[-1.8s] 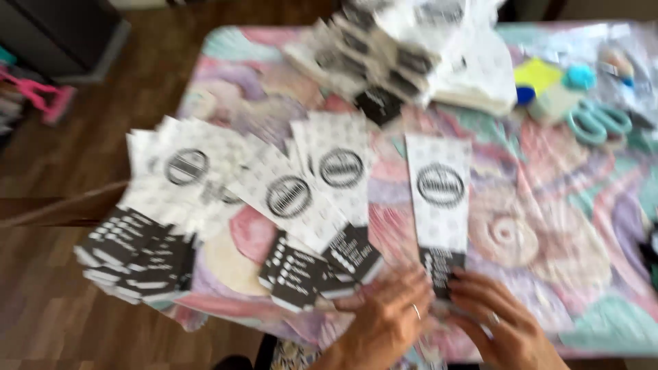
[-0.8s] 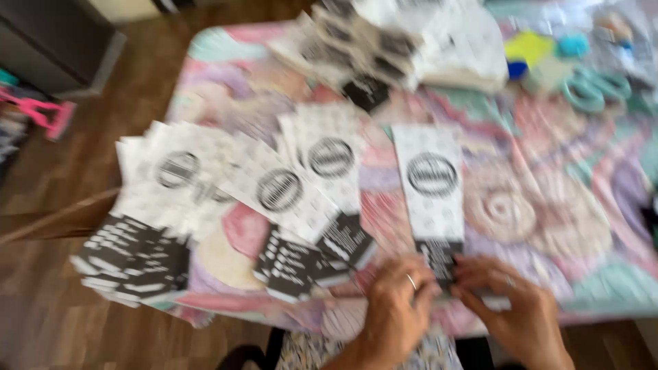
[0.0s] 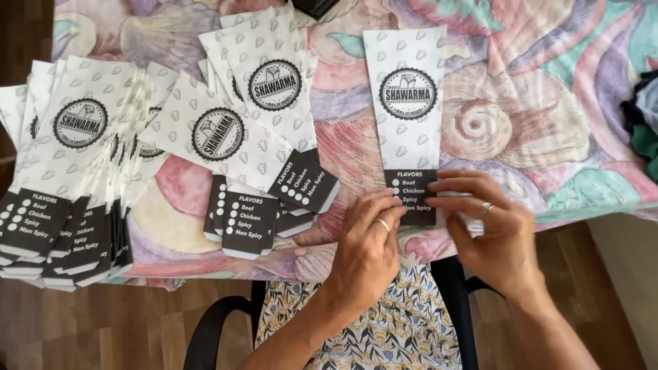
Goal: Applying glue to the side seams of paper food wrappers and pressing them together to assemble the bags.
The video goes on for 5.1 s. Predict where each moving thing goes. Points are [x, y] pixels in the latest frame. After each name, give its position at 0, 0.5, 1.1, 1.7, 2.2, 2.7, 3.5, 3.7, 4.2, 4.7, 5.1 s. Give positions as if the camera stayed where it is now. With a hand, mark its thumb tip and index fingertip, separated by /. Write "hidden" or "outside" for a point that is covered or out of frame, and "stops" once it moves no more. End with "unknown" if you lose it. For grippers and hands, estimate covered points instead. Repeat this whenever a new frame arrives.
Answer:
shawarma paper wrapper: [409, 125] [533, 93] [591, 91] stops
shawarma paper wrapper: [239, 147] [363, 120] [405, 117] [412, 117] [513, 96] [532, 96] stops
shawarma paper wrapper: [283, 109] [283, 109] [283, 109] [283, 109] [283, 109] [283, 109] [408, 114] [407, 117] [407, 120] [406, 117] [472, 104]
left hand: [399, 223]/[403, 206] [396, 213]/[415, 175] [419, 233]/[418, 223] [412, 217]/[423, 206] [513, 204]/[529, 177] [424, 198]/[436, 199] [361, 211]/[375, 182] [411, 229]/[413, 211] [417, 211]/[413, 200] [405, 215]/[424, 194] [486, 207]/[500, 186]
right hand: [435, 207]/[423, 201] [569, 176]/[541, 162] [445, 224]/[444, 211] [459, 206]/[457, 209] [600, 179]/[602, 166] [616, 176]/[622, 163] [432, 224]/[434, 194] [432, 222]/[436, 208] [436, 209]/[443, 209] [487, 192]/[480, 182] [559, 180]/[555, 173]

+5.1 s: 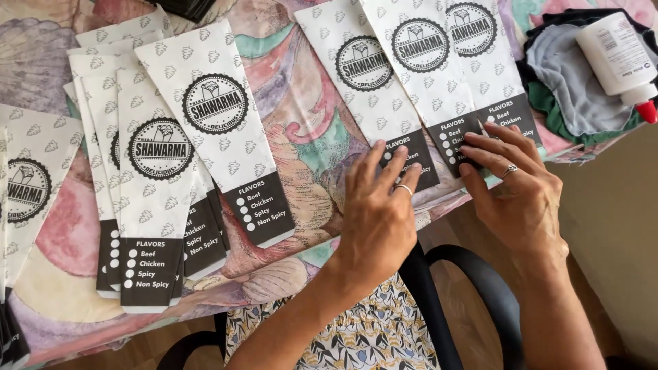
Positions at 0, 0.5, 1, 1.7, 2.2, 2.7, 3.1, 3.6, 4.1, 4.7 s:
shawarma paper wrapper: [228, 136] [229, 136] [276, 136] [281, 133] [327, 113] [317, 120] stops
shawarma paper wrapper: [157, 185] [157, 185] [157, 185] [157, 185] [157, 185] [153, 189] [122, 187] [217, 153] [214, 149] [211, 152]
shawarma paper wrapper: hidden hidden hidden hidden hidden hidden [154, 199] [196, 159] [196, 159] [223, 151]
shawarma paper wrapper: hidden hidden hidden hidden hidden hidden [77, 213] [31, 240] stops
left hand: [408, 198]/[416, 174] [272, 237]/[273, 203] [317, 247]/[306, 235] [304, 236]/[309, 210] [364, 213]/[370, 184] [187, 237]/[177, 203] [162, 240]/[114, 212] [171, 236]/[129, 208] [244, 229]/[230, 198] [293, 253]/[287, 240]
right hand: [466, 159]/[461, 153] [426, 183]/[419, 176] [327, 242]/[325, 231] [352, 215]/[339, 213] [405, 186]/[400, 176] [288, 247]/[256, 237] [251, 267]/[226, 247] [277, 254]/[257, 233] [286, 261]/[266, 231] [301, 252]/[297, 241]

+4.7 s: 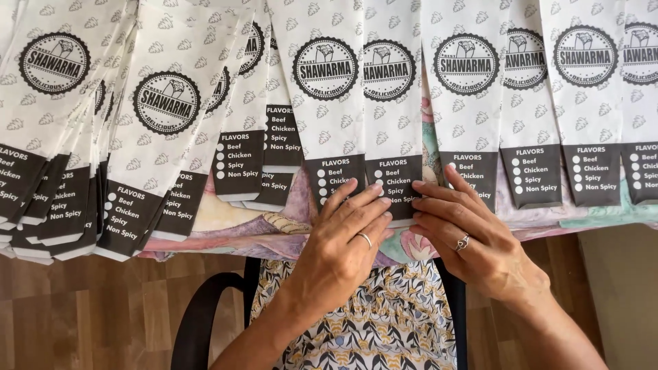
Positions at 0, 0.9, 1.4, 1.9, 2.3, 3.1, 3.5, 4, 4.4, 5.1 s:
shawarma paper wrapper: [329, 106] [329, 106] [338, 110] [349, 114] [349, 117] [369, 116] stops
shawarma paper wrapper: [392, 107] [407, 109] [421, 115] stops
shawarma paper wrapper: hidden hidden hidden hidden hidden hidden [315, 112] [307, 115] [302, 118] [303, 119]
shawarma paper wrapper: hidden hidden hidden hidden hidden [282, 106] [282, 120] [266, 123] stops
left hand: [388, 232]/[392, 217] [402, 228]/[423, 205] [370, 222]/[379, 203] [353, 240]/[354, 224] [351, 224]/[351, 213] [264, 187]/[231, 146] [329, 203]/[316, 162] [301, 202]/[286, 163] [305, 237]/[295, 221] [292, 222]/[289, 218]
right hand: [415, 233]/[415, 221] [480, 217]/[480, 200] [451, 226]/[450, 212] [367, 242]/[371, 231] [368, 229]/[375, 224] [384, 219]/[366, 206] [383, 222]/[362, 207] [383, 225]/[364, 207] [315, 245]/[312, 228] [316, 224]/[318, 222]

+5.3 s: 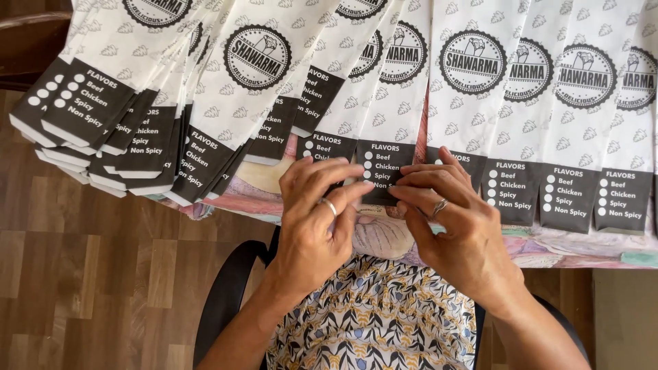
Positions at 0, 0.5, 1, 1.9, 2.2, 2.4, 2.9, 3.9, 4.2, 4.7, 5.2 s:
shawarma paper wrapper: [397, 95] [404, 96] [411, 106] stops
shawarma paper wrapper: [350, 97] [358, 96] [359, 96] [370, 104] stops
shawarma paper wrapper: [342, 36] [342, 36] [342, 36] [342, 36] [342, 36] [344, 50] [332, 98] [324, 116] [314, 97] stops
shawarma paper wrapper: [237, 92] [237, 92] [237, 92] [234, 95] [257, 110] [253, 114] [252, 116] [252, 116] [252, 113] [286, 90] [230, 11]
left hand: [363, 202]/[367, 188] [359, 198]/[357, 180] [333, 208]/[332, 193] [260, 157]/[272, 133] [298, 152]/[298, 125] [322, 188]/[314, 159] [289, 211]/[292, 183] [265, 194]/[279, 179] [280, 168]/[246, 106] [273, 133]/[253, 65] [224, 63]/[245, 17]
right hand: [400, 205]/[390, 193] [416, 206]/[395, 196] [353, 213]/[349, 207] [369, 211]/[345, 197] [371, 213]/[350, 198] [371, 211]/[354, 195] [296, 222]/[297, 195] [306, 204]/[302, 201] [311, 208]/[304, 205] stops

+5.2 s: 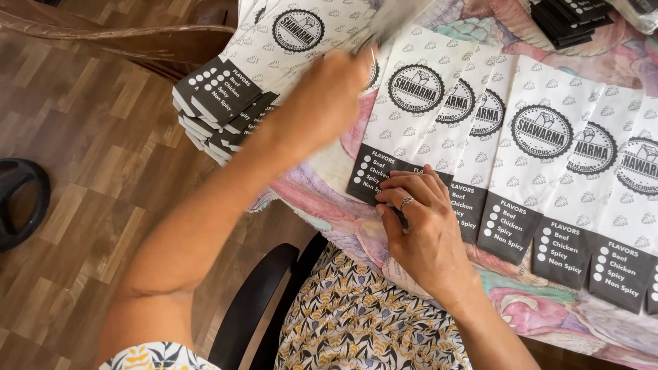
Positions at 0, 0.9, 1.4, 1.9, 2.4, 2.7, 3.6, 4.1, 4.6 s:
shawarma paper wrapper: [365, 43] [286, 83] [286, 83] [286, 83] [286, 83] [286, 83] [294, 80] [335, 41] hidden
shawarma paper wrapper: [342, 88] [333, 102] [358, 94] [353, 95] [355, 98] [355, 99] [365, 100] stops
left hand: [346, 78]/[372, 50] [300, 124]/[334, 105] [367, 119]/[365, 80] [308, 184]/[317, 168] [314, 175]/[312, 164] [301, 169]/[312, 163] [293, 134]/[265, 65] [391, 129]/[383, 108] outside
right hand: [380, 207]/[376, 200] [382, 205]/[374, 193] [379, 205]/[372, 188] [321, 193]/[331, 175] [329, 184]/[331, 184] [331, 185]/[329, 173] [334, 186]/[330, 174] [399, 203]/[399, 179] outside

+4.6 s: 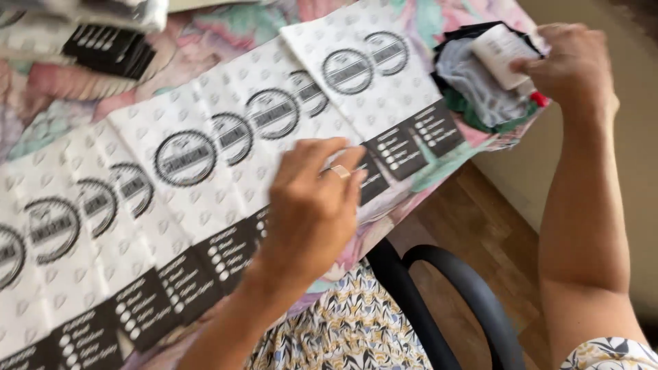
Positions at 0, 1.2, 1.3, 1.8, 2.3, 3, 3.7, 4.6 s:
white glue bottle with red tip: [506, 60] [528, 115] [512, 128] [512, 127] [542, 115] [556, 110] [464, 155] [481, 141]
left hand: [362, 171]/[355, 154] [445, 167]/[445, 132] [444, 167]/[445, 132] [450, 166]/[445, 134] [446, 146]/[445, 137] [428, 136]/[444, 124] [409, 187]/[402, 154] [387, 162]/[402, 156]
right hand: [511, 64]/[528, 38] [515, 135]/[543, 105] [503, 146]/[524, 123] [504, 144]/[529, 117] [527, 133]/[561, 108] [547, 123]/[564, 112] [457, 174]/[476, 144] [475, 159]/[500, 132]

